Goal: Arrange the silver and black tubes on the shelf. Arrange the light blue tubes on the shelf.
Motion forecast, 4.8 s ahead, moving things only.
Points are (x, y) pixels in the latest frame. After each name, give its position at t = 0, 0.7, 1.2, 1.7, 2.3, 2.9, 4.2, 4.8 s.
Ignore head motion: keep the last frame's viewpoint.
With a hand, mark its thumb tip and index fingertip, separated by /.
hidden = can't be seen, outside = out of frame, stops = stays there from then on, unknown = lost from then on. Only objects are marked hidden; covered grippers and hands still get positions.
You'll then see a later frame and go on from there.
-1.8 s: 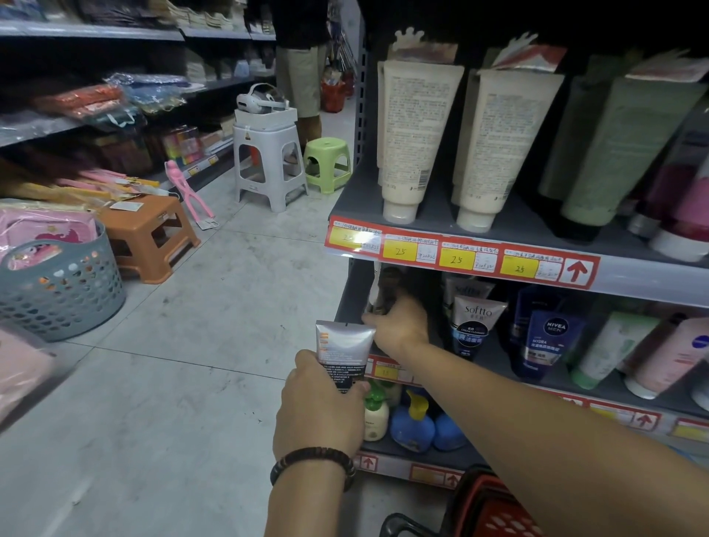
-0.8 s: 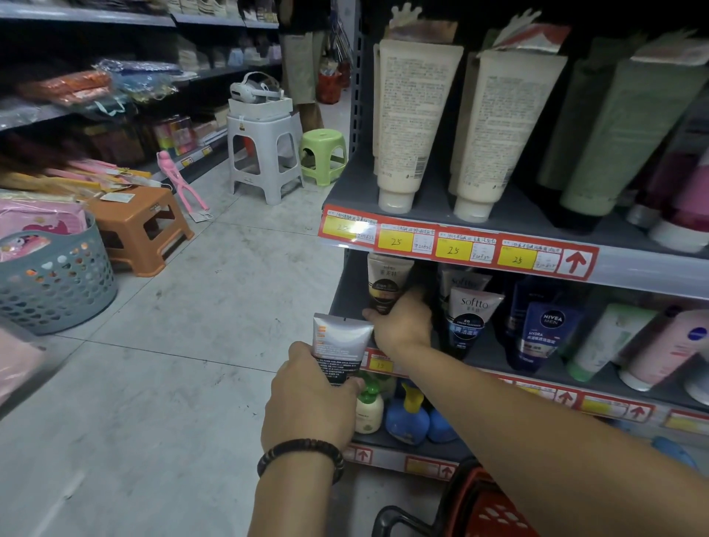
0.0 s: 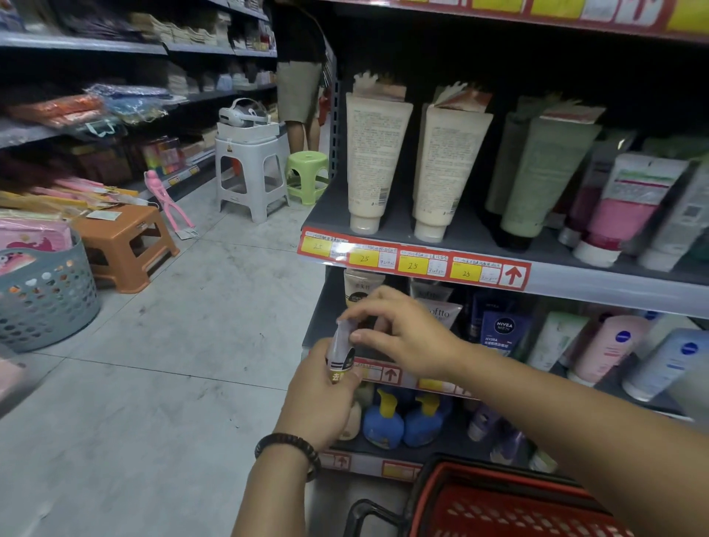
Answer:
silver and black tube: (341, 349) (358, 318) (357, 317) (361, 312) stops
light blue tube: hidden hidden hidden hidden outside outside outside (708, 200)
left hand: (355, 362)/(354, 344) (344, 372)/(328, 367) (347, 372)/(336, 366) (362, 362)/(357, 352) outside outside outside outside
right hand: (355, 332)/(342, 317) (375, 295)/(363, 285) (373, 297)/(363, 277) (405, 313)/(403, 286) outside outside outside (703, 238)/outside

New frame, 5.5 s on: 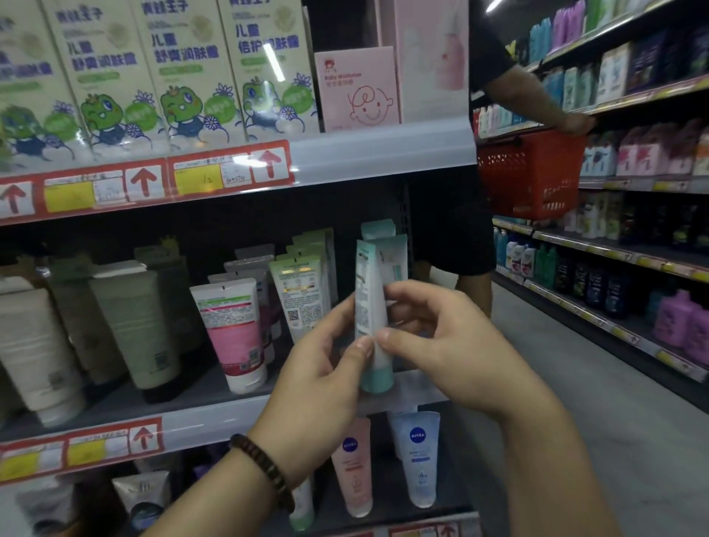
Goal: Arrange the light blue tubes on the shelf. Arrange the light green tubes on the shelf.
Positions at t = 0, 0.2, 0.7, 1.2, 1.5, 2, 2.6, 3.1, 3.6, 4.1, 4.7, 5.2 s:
light blue tube: (372, 318) (394, 309) (404, 294) (393, 293) (393, 291) (383, 296) stops
light green and white tube: (301, 299) (301, 299) (301, 299) (291, 316) (295, 310) (72, 349) outside outside outside outside outside outside
light green and white tube: hidden hidden (300, 255) (300, 255) (300, 255) (300, 255) (315, 299) (318, 301) (314, 304) (316, 298) (314, 297) (227, 286)
left hand: (364, 335)/(378, 295) (379, 333)/(384, 280) (325, 339)/(288, 330) (330, 331)/(291, 318) (326, 334)/(292, 324) (237, 386)/(203, 347) (175, 434)/(162, 403) (169, 425)/(149, 401) (166, 438)/(153, 412) (153, 442)/(138, 412) (167, 450)/(155, 417) (176, 453)/(182, 407)
right hand: (375, 329)/(364, 293) (391, 343)/(391, 288) (385, 312)/(424, 286) (376, 329)/(415, 302) (374, 329)/(418, 300) (308, 322)/(311, 302) (312, 322)/(350, 298) (313, 329)/(331, 313) (314, 324)/(329, 322) (303, 331)/(339, 322) (288, 336)/(335, 327) (237, 361)/(245, 351)

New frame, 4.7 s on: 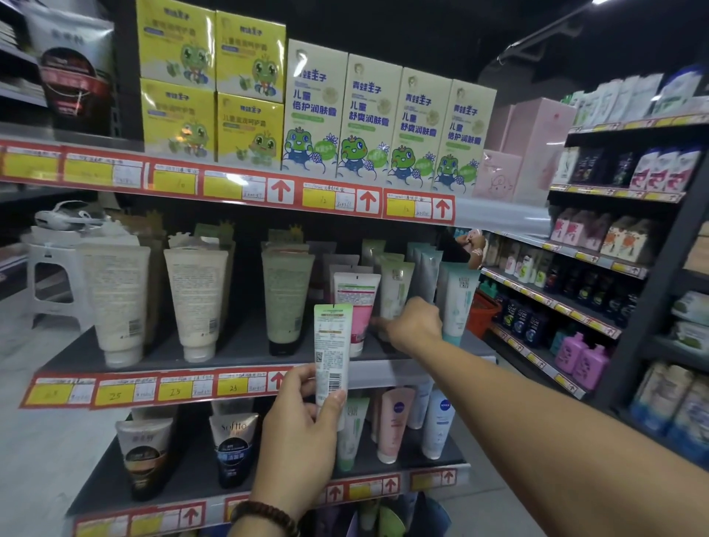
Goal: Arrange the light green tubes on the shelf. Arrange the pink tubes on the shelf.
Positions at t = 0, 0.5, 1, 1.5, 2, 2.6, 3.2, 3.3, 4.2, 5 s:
light green and white tube: (331, 361) (345, 362) (402, 314) (404, 304) (397, 305) (393, 295) stops
light green and white tube: (394, 293) (384, 278) stops
pink and white tube: (359, 310) (359, 310) (359, 310) (359, 310) (359, 310) (359, 310) (312, 360) (305, 365) (274, 378) (264, 371)
pink and white tube: (350, 269) (350, 269) (350, 269) (350, 269) (350, 269) (350, 269) (350, 269) (350, 269) (339, 299) (335, 295)
left hand: (337, 384)/(325, 361) (344, 387)/(337, 357) (349, 391)/(347, 371) (331, 399)/(335, 392) (333, 399)/(335, 392) (329, 399)/(330, 392) (328, 377)/(305, 351) (319, 380)/(298, 357) (288, 395)/(272, 381) (280, 393)/(261, 375)
right hand: (368, 319)/(399, 318) (381, 330)/(379, 324) (377, 312)/(410, 322) (383, 306)/(416, 308) (378, 331)/(419, 307) (364, 287)/(364, 272) (332, 305)/(332, 322) (340, 300)/(333, 317) (339, 320)/(354, 313) (315, 316)/(340, 318)

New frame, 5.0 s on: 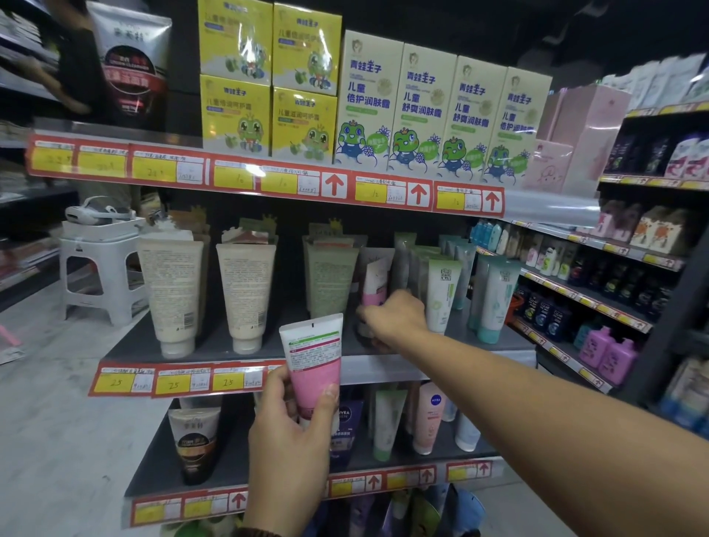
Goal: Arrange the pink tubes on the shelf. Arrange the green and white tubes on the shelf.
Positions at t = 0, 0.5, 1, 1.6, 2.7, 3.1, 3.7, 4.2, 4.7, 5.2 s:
pink and white tube: (314, 363) (314, 367) (337, 371) (359, 377) (387, 304) (389, 277) (393, 303) stops
left hand: (334, 385)/(315, 367) (333, 388)/(314, 369) (349, 392)/(327, 374) (367, 380)/(355, 353) (324, 388)/(354, 417) (337, 404)/(345, 406) (315, 372)/(302, 344) (323, 362)/(306, 315) stops
right hand: (355, 309)/(377, 311) (352, 308)/(378, 313) (354, 287)/(368, 327) (394, 320)/(371, 315) (399, 275)/(393, 266) (376, 287)/(376, 282) (326, 317)/(335, 308) (308, 318)/(326, 313) (307, 329)/(337, 321) (305, 331)/(340, 322)

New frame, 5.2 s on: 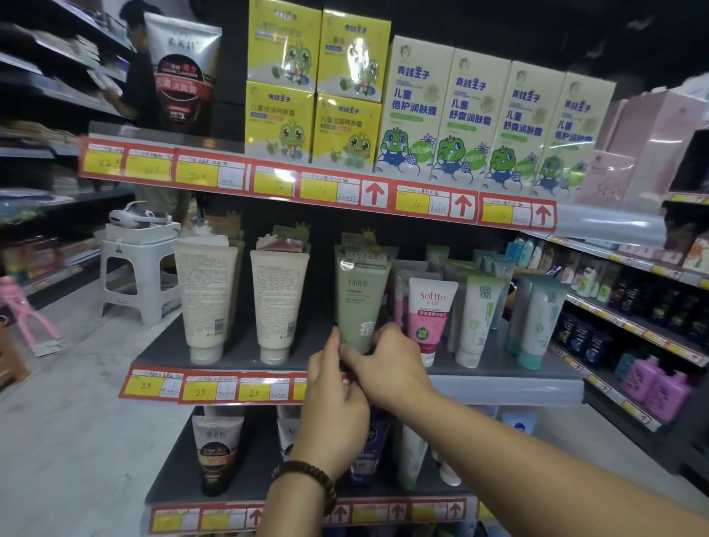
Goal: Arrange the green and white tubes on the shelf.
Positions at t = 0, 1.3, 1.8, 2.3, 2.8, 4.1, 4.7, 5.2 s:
cream tube with orange label: (206, 302) (206, 302) (206, 302) (206, 302) (208, 296) (70, 425) (70, 421) (87, 419)
cream tube with orange label: hidden hidden hidden (213, 237) (213, 237) (201, 277) (205, 283) (202, 287)
left hand: (352, 375)/(334, 322) (269, 377)/(256, 327) (277, 369)/(261, 316) (226, 356)/(175, 337) (240, 322)/(185, 314) (138, 437)/(80, 436) (140, 431)/(71, 429) (149, 429)/(94, 422)
right hand: (334, 344)/(369, 336) (261, 348)/(286, 316) (267, 351)/(292, 331) (273, 351)/(296, 325) (262, 372)/(271, 345) (191, 319)/(215, 296) (186, 306)/(220, 301) (180, 318)/(209, 305)

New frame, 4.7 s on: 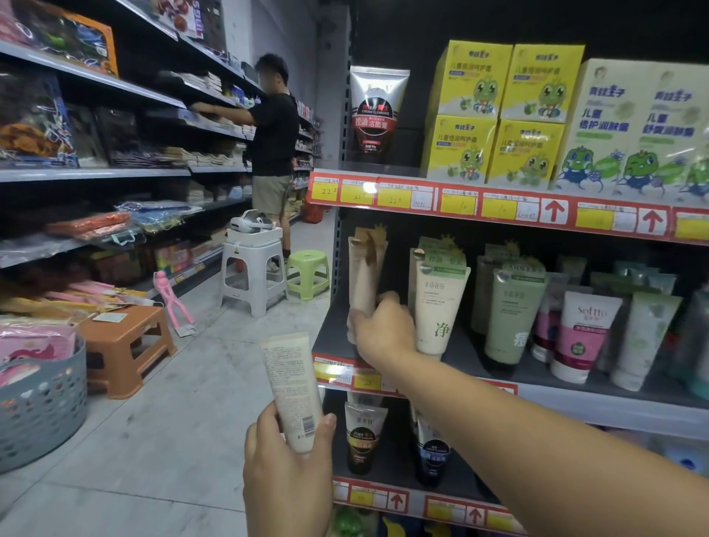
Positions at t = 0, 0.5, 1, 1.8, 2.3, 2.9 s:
cream tube with orange label: (294, 392) (305, 392) (311, 390) (350, 376) (370, 300) (368, 302)
cream tube with orange label: (362, 286) (359, 289) (371, 290) (369, 238) stops
left hand: (331, 407)/(281, 399) (339, 407)/(296, 395) (345, 405)/(297, 387) (341, 395)/(332, 356) (337, 395)/(313, 370) (345, 398)/(324, 374)
right hand: (350, 306)/(373, 302) (344, 315)/(363, 305) (363, 323)/(387, 301) (356, 335)/(347, 313) (376, 261)/(374, 246) (383, 280)/(373, 244)

